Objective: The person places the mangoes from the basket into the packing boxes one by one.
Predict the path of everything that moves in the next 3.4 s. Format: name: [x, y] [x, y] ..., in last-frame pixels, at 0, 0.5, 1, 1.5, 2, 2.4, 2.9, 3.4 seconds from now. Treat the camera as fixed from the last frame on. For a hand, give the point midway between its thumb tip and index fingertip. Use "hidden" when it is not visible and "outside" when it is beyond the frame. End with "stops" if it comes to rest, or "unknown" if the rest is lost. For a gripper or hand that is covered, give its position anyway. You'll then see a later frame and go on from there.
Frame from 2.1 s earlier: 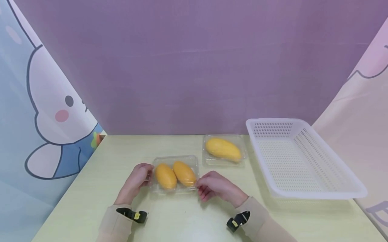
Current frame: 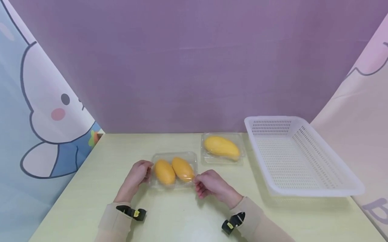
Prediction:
clear plastic box with two mangoes: [174, 170] [173, 168] [173, 165] [174, 164] [174, 161] [174, 158] [175, 154] [175, 152]
right hand: [193, 186] [191, 181] [191, 178] [191, 177] [191, 175] [191, 172] [191, 168] [190, 165]

